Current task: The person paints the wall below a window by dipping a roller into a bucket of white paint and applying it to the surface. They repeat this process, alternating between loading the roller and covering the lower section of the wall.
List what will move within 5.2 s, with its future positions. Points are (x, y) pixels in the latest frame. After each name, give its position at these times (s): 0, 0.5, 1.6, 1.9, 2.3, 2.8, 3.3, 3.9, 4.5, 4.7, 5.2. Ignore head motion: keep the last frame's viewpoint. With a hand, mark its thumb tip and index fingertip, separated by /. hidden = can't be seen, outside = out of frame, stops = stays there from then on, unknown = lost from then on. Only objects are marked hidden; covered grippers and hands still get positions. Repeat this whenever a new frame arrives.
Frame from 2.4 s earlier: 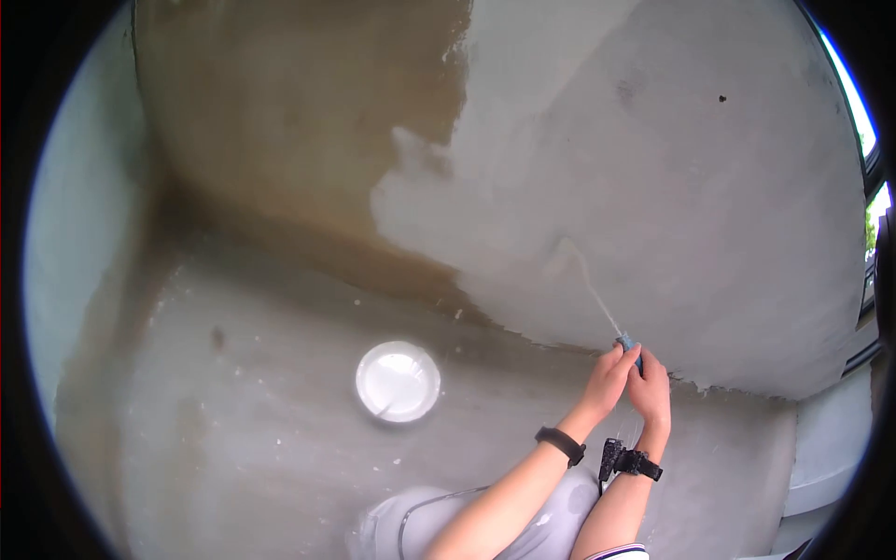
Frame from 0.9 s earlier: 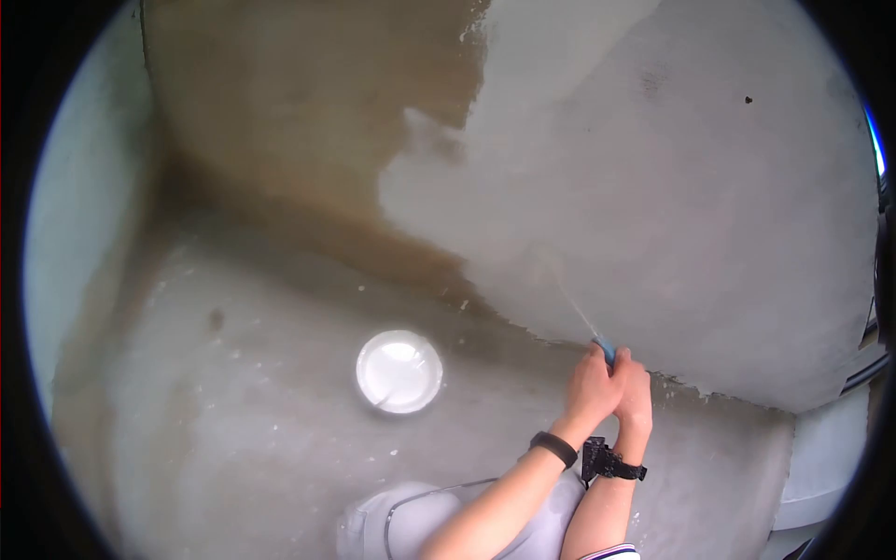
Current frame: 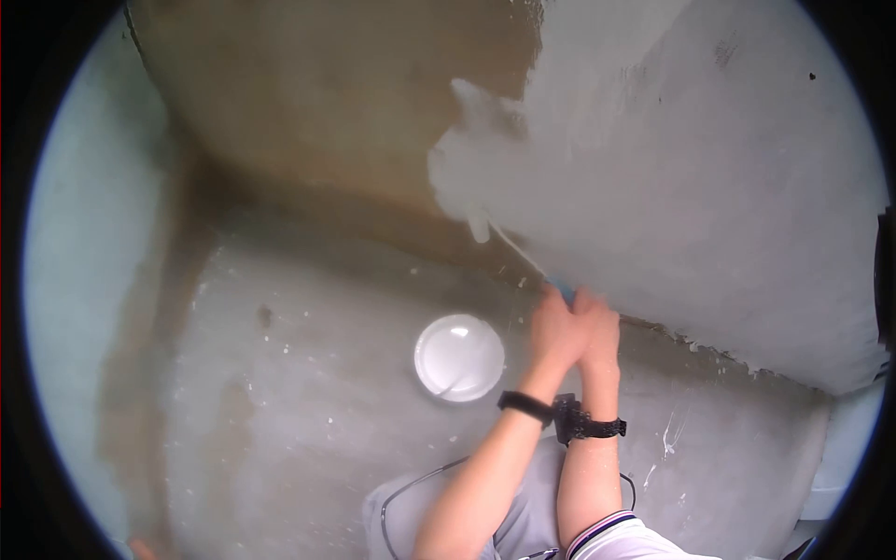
small paint roller with blue handle: (521, 253) (608, 277) (555, 278) (590, 369) (532, 383) (510, 381) (537, 399) (538, 388) (597, 364) (648, 293) hidden
left hand: (600, 297)/(564, 303) (683, 330)/(637, 320) (658, 356)/(612, 296) (362, 267)/(362, 234) (185, 367)/(378, 252) (239, 418)/(362, 335) (261, 339)/(358, 289) (205, 370)/(293, 326) (184, 393)/(291, 394) (151, 406)/(231, 415) unknown
right hand: (563, 303)/(581, 304) (653, 334)/(662, 337) (602, 351)/(609, 356) (632, 401)/(643, 400) (572, 398)/(578, 392) (543, 394)/(535, 381) (578, 405)/(568, 393) (596, 406)/(591, 396) (646, 393)/(647, 395) (699, 384)/(685, 380) unknown

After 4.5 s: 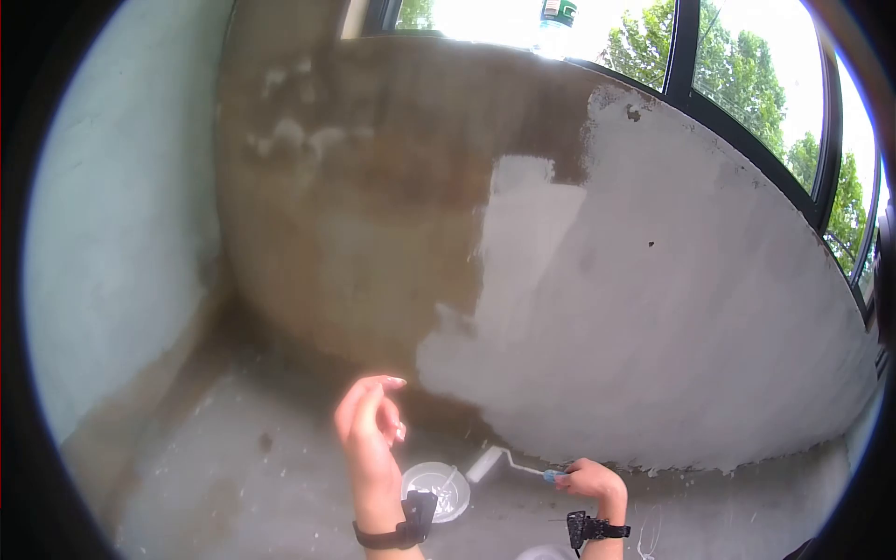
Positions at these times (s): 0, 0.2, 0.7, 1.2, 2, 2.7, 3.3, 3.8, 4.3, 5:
small paint roller with blue handle: (519, 468) (530, 413) (510, 161) (509, 343) (481, 355) (496, 250) (534, 399) (576, 181) (589, 211) (613, 156)
left hand: (375, 383)/(397, 386) (363, 385)/(386, 387) (310, 389)/(334, 393) (301, 387)/(324, 390) (327, 385)/(347, 387) (341, 380)/(362, 382) (360, 377)/(379, 381) (366, 386)/(385, 389) (362, 387)/(388, 387) (309, 394)/(332, 394)
right hand: (556, 480)/(563, 485) (575, 456)/(572, 459) (528, 240)/(535, 239) (504, 396)/(515, 394) (473, 403)/(486, 405) (485, 318)/(491, 328) (533, 439)/(541, 446) (575, 257)/(583, 269) (587, 277)/(599, 289) (635, 227)/(649, 246)

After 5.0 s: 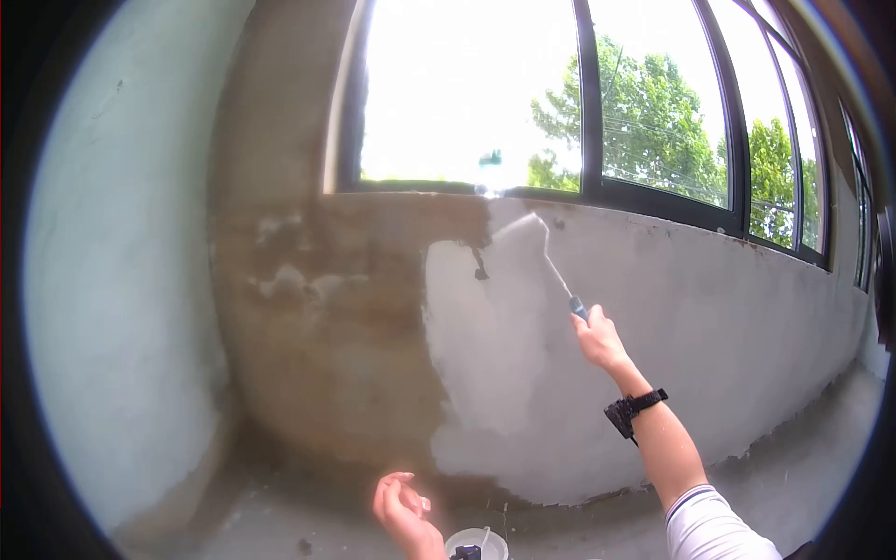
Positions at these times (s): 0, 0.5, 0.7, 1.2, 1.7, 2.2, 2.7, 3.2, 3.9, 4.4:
small paint roller with blue handle: (553, 269) (589, 282) (569, 247) (614, 291) (602, 305) (575, 317) (588, 435) (544, 337) (486, 267) (538, 293)
left hand: (393, 479)/(411, 474) (412, 476)/(429, 473) (424, 470)/(441, 467) (436, 470)/(455, 466) (431, 477)/(446, 477) unknown
right hand: (577, 316)/(591, 324) (619, 329)/(633, 335) (598, 298)/(612, 303) (637, 333)/(650, 334) (621, 353)/(633, 357) (584, 368)/(593, 373) (593, 466)/(604, 465) (561, 388)/(571, 392) (506, 322)/(524, 326) (565, 337)/(584, 336)

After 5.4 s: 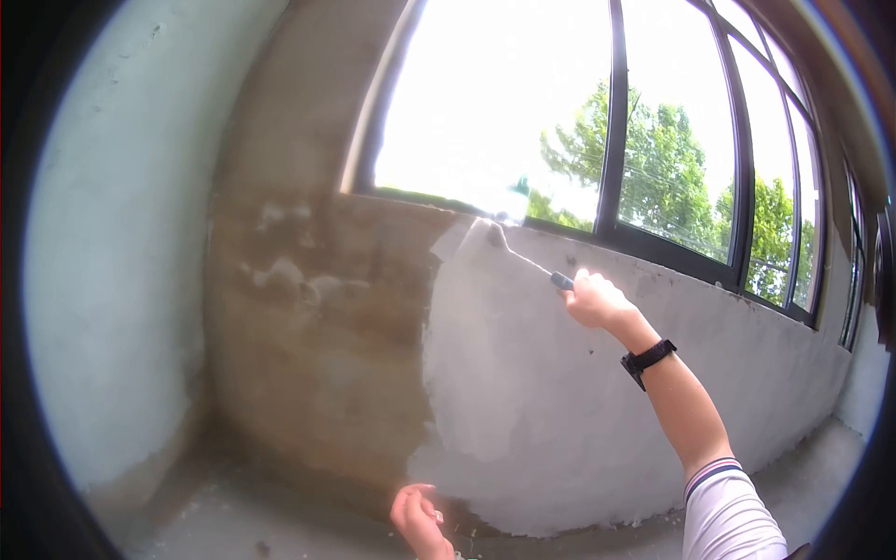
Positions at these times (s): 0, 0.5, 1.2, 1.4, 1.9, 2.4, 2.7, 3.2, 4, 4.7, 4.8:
small paint roller with blue handle: (517, 255) (571, 278) (560, 288) (520, 271) (588, 382) (575, 399) (551, 481) (537, 427) (484, 464) (494, 496) (470, 479)
left hand: (416, 492)/(433, 488) (394, 494)/(411, 490) (399, 503)/(415, 503) (410, 507)/(426, 506) (434, 504)/(452, 502) (470, 486)/(482, 488) (485, 474)/(495, 478) (478, 482)/(481, 475) (448, 491)/(448, 483) (427, 479)/(428, 470) (428, 479)/(430, 471)
right hand: (567, 293)/(585, 290) (614, 312)/(630, 308) (601, 322)/(616, 321) (565, 310)/(577, 312) (600, 424)/(607, 427) (578, 435)/(568, 449) (557, 506)/(556, 513) (543, 457)/(539, 476) (504, 485)/(511, 493) (513, 516)/(521, 523) (495, 497)/(505, 502)

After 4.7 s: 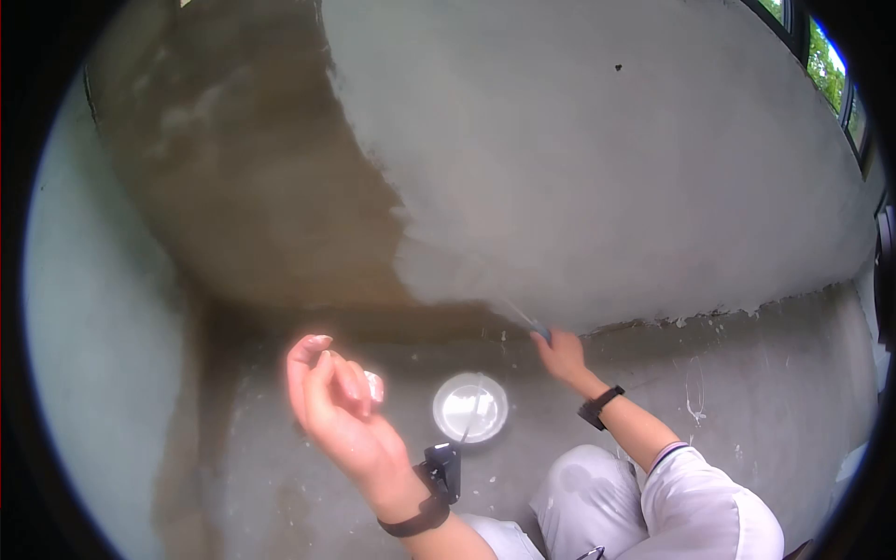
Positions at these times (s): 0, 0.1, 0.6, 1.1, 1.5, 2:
small paint roller with blue handle: (507, 304) (466, 287) (604, 297) (515, 291) (508, 284) (613, 311)
left hand: (321, 358)/(322, 340) (323, 360)/(324, 341) (385, 318)/(391, 306) (359, 336)/(363, 317) (357, 344)/(358, 325) (378, 329)/(379, 308)
right hand: (535, 333)/(548, 341) (504, 311)/(521, 315) (623, 320)/(632, 326) (533, 311)/(546, 317) (549, 300)/(566, 295) (628, 339)/(642, 340)

